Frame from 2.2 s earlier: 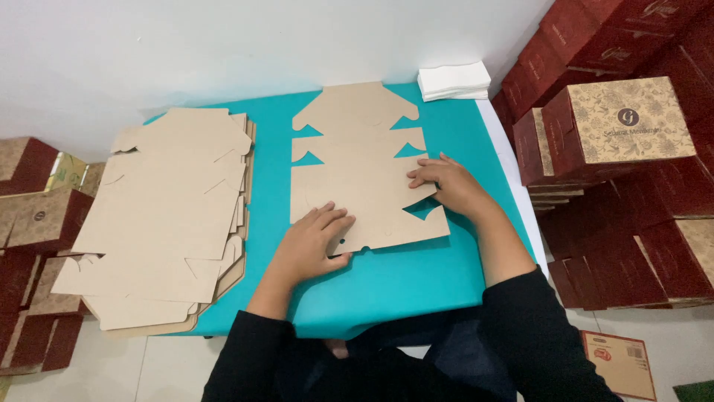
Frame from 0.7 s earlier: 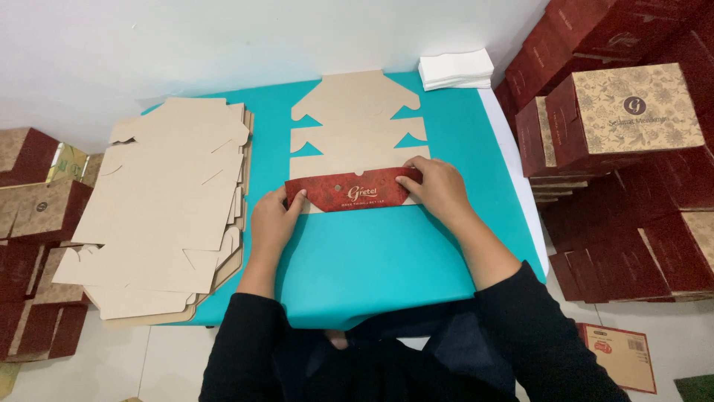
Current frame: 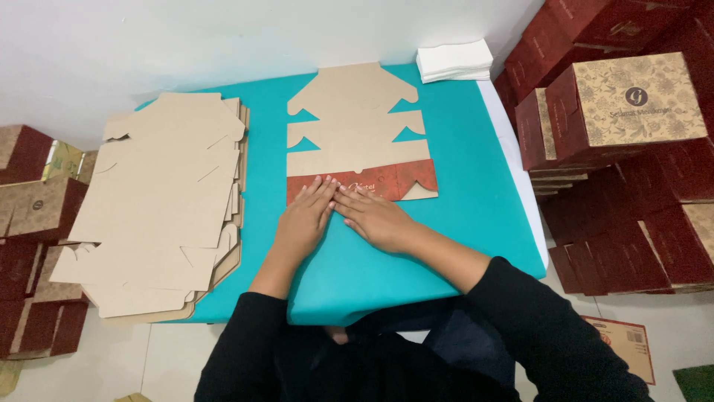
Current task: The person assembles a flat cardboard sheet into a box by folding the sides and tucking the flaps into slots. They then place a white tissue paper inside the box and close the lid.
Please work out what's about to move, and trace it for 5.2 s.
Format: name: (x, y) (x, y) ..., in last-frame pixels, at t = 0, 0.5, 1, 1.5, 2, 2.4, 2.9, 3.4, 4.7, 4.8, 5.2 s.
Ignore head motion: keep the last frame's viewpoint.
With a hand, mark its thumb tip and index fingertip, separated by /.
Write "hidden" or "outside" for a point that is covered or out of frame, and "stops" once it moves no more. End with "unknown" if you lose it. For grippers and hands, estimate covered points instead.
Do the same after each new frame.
red and tan cardboard box blank: (359, 141) (356, 143) (358, 145) (351, 153) (360, 141) (356, 139) (359, 142) (361, 145) (362, 148) (361, 143) (356, 125)
left hand: (333, 204)/(336, 182) (334, 205)/(337, 186) (317, 206)/(295, 180) (295, 188)/(278, 191) (313, 153)/(298, 145) (311, 153)/(292, 126) (330, 167)/(318, 152) (336, 181)/(317, 150) (333, 196)/(289, 144) (331, 190)/(289, 138) (317, 167)/(259, 121)
right hand: (345, 222)/(333, 207) (410, 214)/(397, 197) (421, 208)/(447, 150) (418, 205)/(412, 191) (420, 132)/(430, 108) (407, 131)/(418, 99) (407, 152)/(406, 136) (348, 203)/(338, 186) (428, 187)/(440, 163) (433, 171)/(438, 169) (414, 167)/(416, 150)

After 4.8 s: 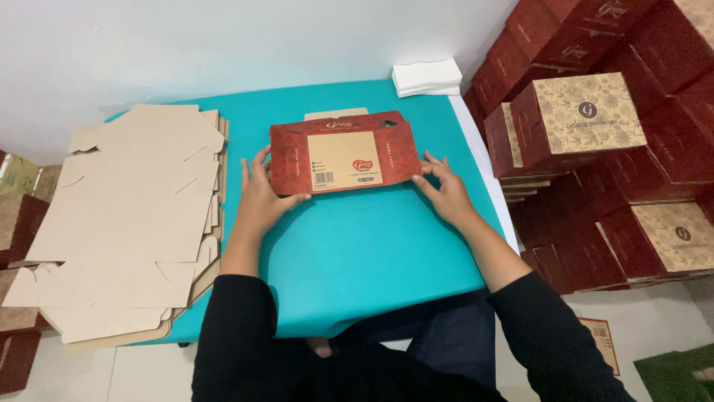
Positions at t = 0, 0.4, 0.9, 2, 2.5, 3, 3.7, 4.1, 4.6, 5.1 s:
red and tan cardboard box blank: (343, 153) (338, 135) (344, 151) (347, 146) (346, 146) (347, 139) (363, 154) (376, 134) (338, 169) (346, 188)
left hand: (315, 198)/(272, 148) (301, 176)/(242, 131) (311, 183)/(249, 140) (326, 199)/(324, 173) (332, 214)/(312, 162) (314, 191)/(283, 144) (320, 208)/(317, 165) (279, 168)/(270, 144) (267, 184)/(257, 179) (273, 190)/(251, 163)
right hand: (411, 179)/(416, 178) (394, 174)/(396, 159) (395, 168)/(398, 159) (349, 215)/(344, 202) (405, 205)/(397, 192) (416, 182)/(427, 160) (414, 136)/(418, 141) (368, 165)/(370, 151) (311, 246)/(318, 224) (354, 199)/(355, 174)

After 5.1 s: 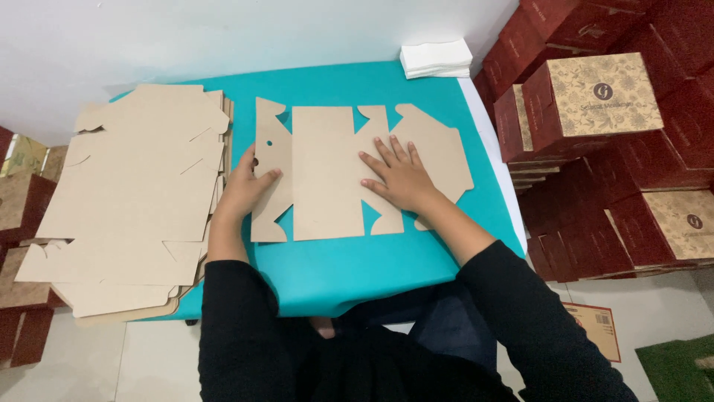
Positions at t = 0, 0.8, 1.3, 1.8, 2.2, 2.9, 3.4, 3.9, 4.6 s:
red and tan cardboard box blank: (353, 170) (357, 163) (361, 161) (363, 161) (364, 161) (366, 158) (368, 159) (367, 153) (366, 151)
left hand: (279, 170)/(257, 142) (260, 216)/(265, 206) (272, 202)/(255, 187) (269, 200)/(263, 199) (281, 200)/(288, 198) (290, 195)/(285, 193) (319, 233)/(305, 186) (317, 221)/(303, 196) (304, 191)/(305, 183)
right hand: (361, 180)/(362, 156) (345, 191)/(339, 182) (290, 197)/(290, 183) (300, 205)/(288, 200) (308, 204)/(299, 200) (367, 226)/(353, 187) (365, 226)/(352, 184) (364, 193)/(361, 188) (327, 202)/(311, 191)

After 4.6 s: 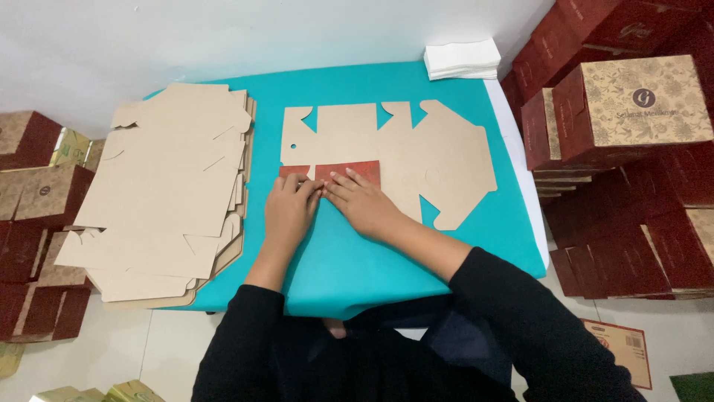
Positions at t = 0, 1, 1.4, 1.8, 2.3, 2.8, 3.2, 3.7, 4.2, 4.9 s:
left hand: (318, 193)/(319, 185) (377, 205)/(374, 182) (378, 193)/(371, 184) (376, 199)/(380, 186) (390, 212)/(382, 195) (395, 209)/(386, 196) (416, 191)/(411, 182) (416, 194)/(414, 192) (418, 201)/(420, 194) (419, 206)/(418, 196)
right hand: (340, 205)/(326, 194) (428, 188)/(420, 172) (424, 207)/(417, 192) (414, 185)/(423, 186) (406, 198)/(404, 195) (477, 198)/(464, 174) (466, 220)/(465, 183) (471, 188)/(471, 188) (464, 183)/(464, 166) (484, 191)/(480, 192)

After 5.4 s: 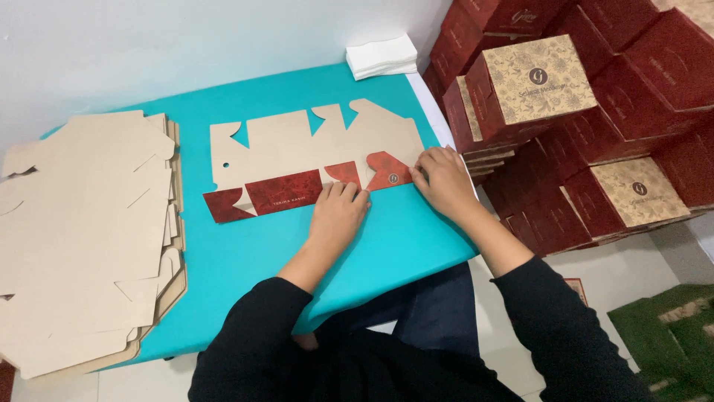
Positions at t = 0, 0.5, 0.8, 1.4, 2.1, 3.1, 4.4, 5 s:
red and tan cardboard box blank: (317, 157) (316, 166) (326, 172) (326, 173) (324, 164) (324, 168) (318, 186) (331, 195)
left hand: (365, 203)/(363, 195) (378, 259)/(355, 225) (346, 268)/(334, 248) (311, 269)/(300, 250) (300, 252)/(297, 250) (307, 259)/(298, 250) (304, 284)/(270, 277) (259, 272)/(237, 245)
right hand: (414, 172)/(417, 172) (366, 230)/(374, 233) (370, 257)/(368, 237) (341, 265)/(337, 249) (307, 274)/(299, 257) (379, 223)/(373, 205) (374, 167)/(361, 149) (374, 226)/(375, 196)

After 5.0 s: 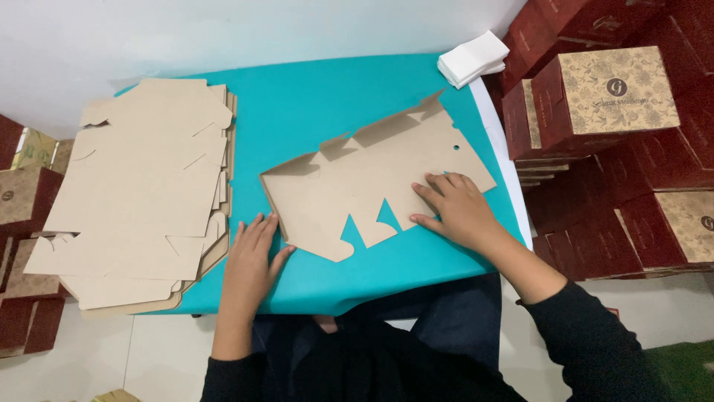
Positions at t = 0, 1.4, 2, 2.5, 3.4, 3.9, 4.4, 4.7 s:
left hand: (294, 245)/(278, 216) (287, 217)/(284, 205) (286, 216)/(283, 207) (316, 221)/(311, 211) (353, 255)/(329, 209) (360, 255)/(342, 211) (357, 243)/(342, 211) (357, 241)/(344, 210)
right hand: (412, 217)/(416, 188) (333, 206)/(336, 198) (325, 224)/(313, 215) (349, 221)/(336, 212) (360, 236)/(355, 213) (357, 182)/(360, 176) (354, 219)/(349, 211) (385, 219)/(374, 210)

